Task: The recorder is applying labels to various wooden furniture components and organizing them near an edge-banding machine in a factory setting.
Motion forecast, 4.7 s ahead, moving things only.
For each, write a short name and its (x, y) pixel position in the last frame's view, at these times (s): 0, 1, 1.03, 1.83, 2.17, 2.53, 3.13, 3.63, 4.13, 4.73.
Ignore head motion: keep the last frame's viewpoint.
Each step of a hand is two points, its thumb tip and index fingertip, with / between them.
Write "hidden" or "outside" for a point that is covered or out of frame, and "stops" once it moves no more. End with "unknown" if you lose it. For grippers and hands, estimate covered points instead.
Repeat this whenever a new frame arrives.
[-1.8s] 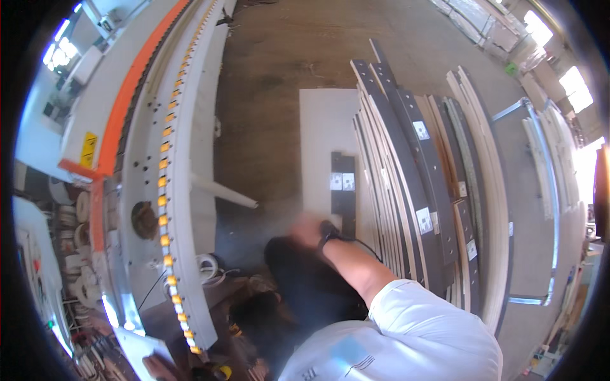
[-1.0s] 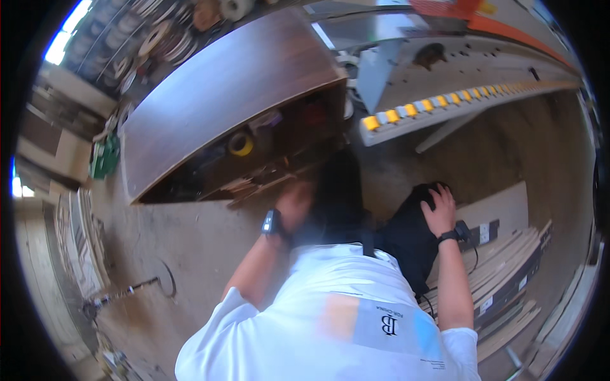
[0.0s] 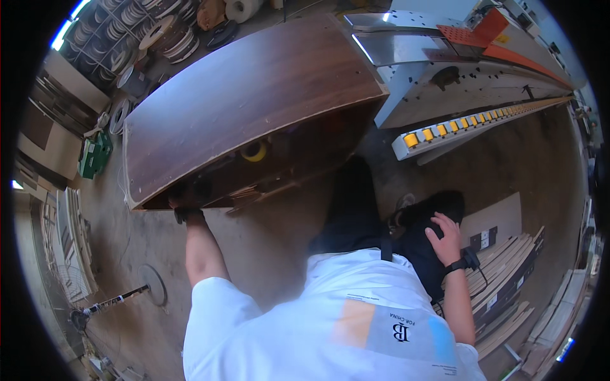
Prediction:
translucent gray water bottle: (198, 190) (429, 222) (434, 222) (428, 191) (428, 195) (435, 197) (463, 210) (531, 258) (560, 270) hidden
black bottle cap: (200, 187) (439, 217) (443, 214) (455, 197) (463, 199) (471, 204) (504, 211) (484, 223) (481, 222) hidden
left hand: (188, 176)/(179, 177) (435, 250)/(448, 181) (437, 254)/(449, 178) (429, 219)/(440, 182) (428, 222)/(440, 188) (436, 221)/(445, 178) (453, 229)/(470, 174) (519, 239)/(551, 211) (547, 256)/(582, 242) unknown
right hand: (428, 229)/(432, 219) (413, 240)/(438, 197) (415, 241)/(441, 199) (444, 203)/(462, 187) (459, 215)/(470, 184) (458, 215)/(486, 189) (496, 222)/(513, 204) (482, 229)/(491, 215) (479, 230)/(488, 216) (477, 231)/(486, 218)

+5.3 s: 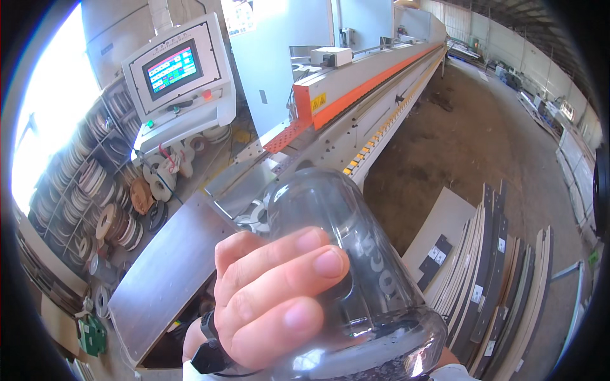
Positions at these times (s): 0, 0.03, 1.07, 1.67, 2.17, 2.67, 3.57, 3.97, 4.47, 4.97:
translucent gray water bottle: (351, 276) (351, 277) (352, 280) (354, 296) (343, 285) (334, 298) (331, 300) (333, 299) (328, 302) (303, 315)
black bottle cap: hidden hidden hidden hidden (390, 266) (341, 290) (338, 292) (339, 289) (331, 293) (310, 309)
left hand: (356, 320)/(294, 298) (354, 318)/(288, 298) (364, 327)/(278, 317) (374, 321)/(313, 274) (349, 309)/(329, 254) (346, 315)/(331, 274) (342, 316)/(327, 280) (347, 317)/(335, 281) (333, 318)/(318, 277) (311, 324)/(291, 293)

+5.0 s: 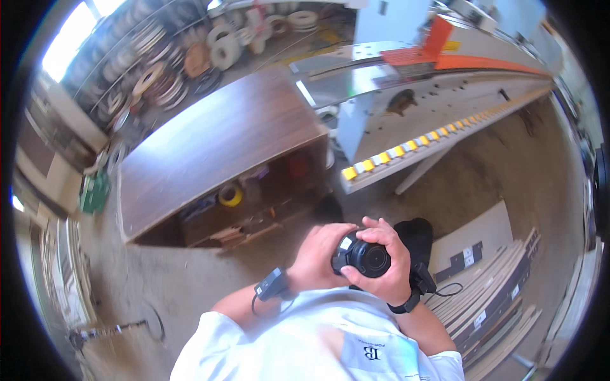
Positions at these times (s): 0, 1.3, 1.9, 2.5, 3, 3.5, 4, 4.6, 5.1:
left hand: (352, 268)/(352, 226) (202, 230)/(197, 224) (326, 219)/(329, 216) (332, 219)/(331, 216) (330, 220)/(330, 218) (333, 223)/(332, 221) (332, 223)/(331, 221) (356, 196)/(358, 193) (380, 165)/(381, 161)
right hand: (345, 267)/(363, 237) (497, 291)/(502, 280) (488, 372)/(484, 371) (448, 362)/(452, 364) (462, 338)/(466, 346) (453, 327)/(468, 330) (470, 307)/(484, 309) (469, 308)/(485, 310) (465, 309)/(480, 312)

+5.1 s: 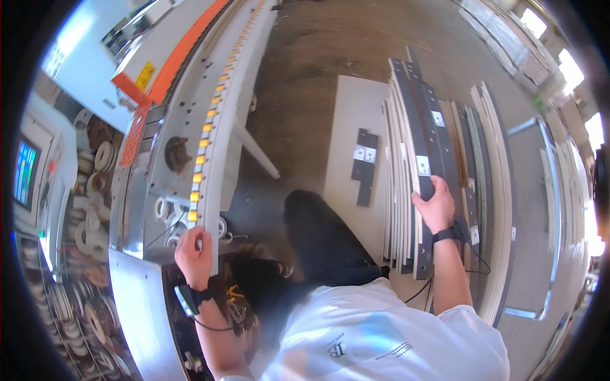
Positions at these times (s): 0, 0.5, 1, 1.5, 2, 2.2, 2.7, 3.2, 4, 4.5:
medium dark gray labeled board: (443, 138) (443, 138) (443, 138) (443, 138) (445, 139) (452, 140) (389, 135) (273, 259) (160, 182) (144, 187)
left hand: (205, 231)/(202, 228) (202, 231)/(200, 230) (201, 232)/(199, 232) (199, 234)/(197, 233) (196, 238)/(196, 238) (199, 235)/(197, 235) (208, 239)/(205, 233) (248, 270)/(259, 258) (148, 252)/(134, 238) (131, 232)/(129, 229)
right hand: (417, 192)/(434, 176) (416, 193)/(432, 178) (416, 195)/(431, 182) (445, 203)/(462, 196) (447, 201)/(460, 205) (459, 201)/(468, 202) (449, 211)/(456, 199) (376, 254)/(379, 240) (348, 263)/(346, 246) (326, 280)/(322, 270)

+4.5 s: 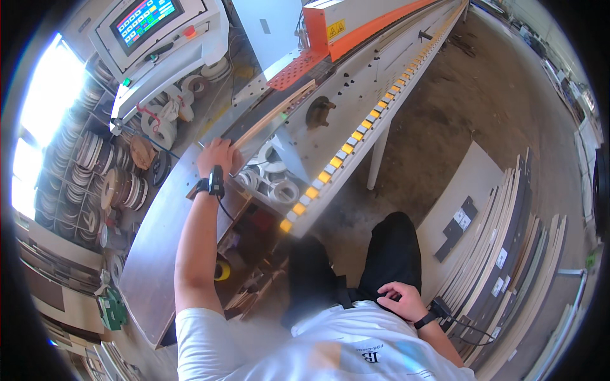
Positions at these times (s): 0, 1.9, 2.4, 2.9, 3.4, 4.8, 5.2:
long dark gray labeled board: (508, 235) (508, 235) (508, 235) (508, 235) (510, 248) stops
stack of long dark gray boards: (495, 243) (495, 243) (495, 243) (495, 243) (495, 243) (495, 243) (492, 264)
left hand: (231, 144)/(229, 141) (255, 133)/(250, 118) (254, 130)/(248, 117) (255, 129)/(250, 119) (253, 131)/(248, 120) (425, 270)/(429, 258) (471, 286)/(466, 289)
right hand: (380, 299)/(381, 289) (403, 305)/(413, 301) (416, 357)/(413, 358) (439, 340)/(453, 341) (449, 341)/(459, 343) (490, 321)/(479, 314) (477, 317)/(470, 309)

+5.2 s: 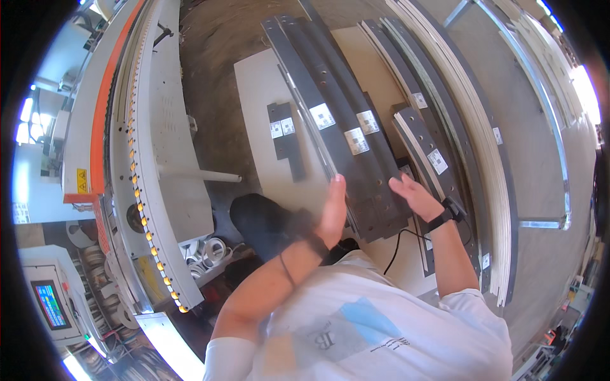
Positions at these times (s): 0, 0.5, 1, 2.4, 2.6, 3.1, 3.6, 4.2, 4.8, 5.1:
short dark gray labeled board: (436, 159) (436, 159) (436, 159) (436, 159) (436, 159) (436, 159) (440, 157) (440, 155) (272, 209) (260, 209)
left hand: (337, 173)/(349, 169) (309, 181)/(329, 177) (323, 178)/(344, 181) (319, 185)/(338, 184) (320, 183)/(333, 180) (273, 205)/(272, 197) (269, 207)/(269, 200) (270, 209)/(269, 202) (323, 243)/(335, 219) (256, 207)/(270, 203)
right hand: (391, 178)/(386, 170) (389, 169)/(380, 169) (383, 173)/(363, 182) (392, 183)/(373, 185) (391, 182)/(378, 181) (409, 186)/(419, 171) (442, 212)/(464, 191) (448, 205)/(463, 192) (346, 241)/(346, 214) (360, 256)/(363, 227)

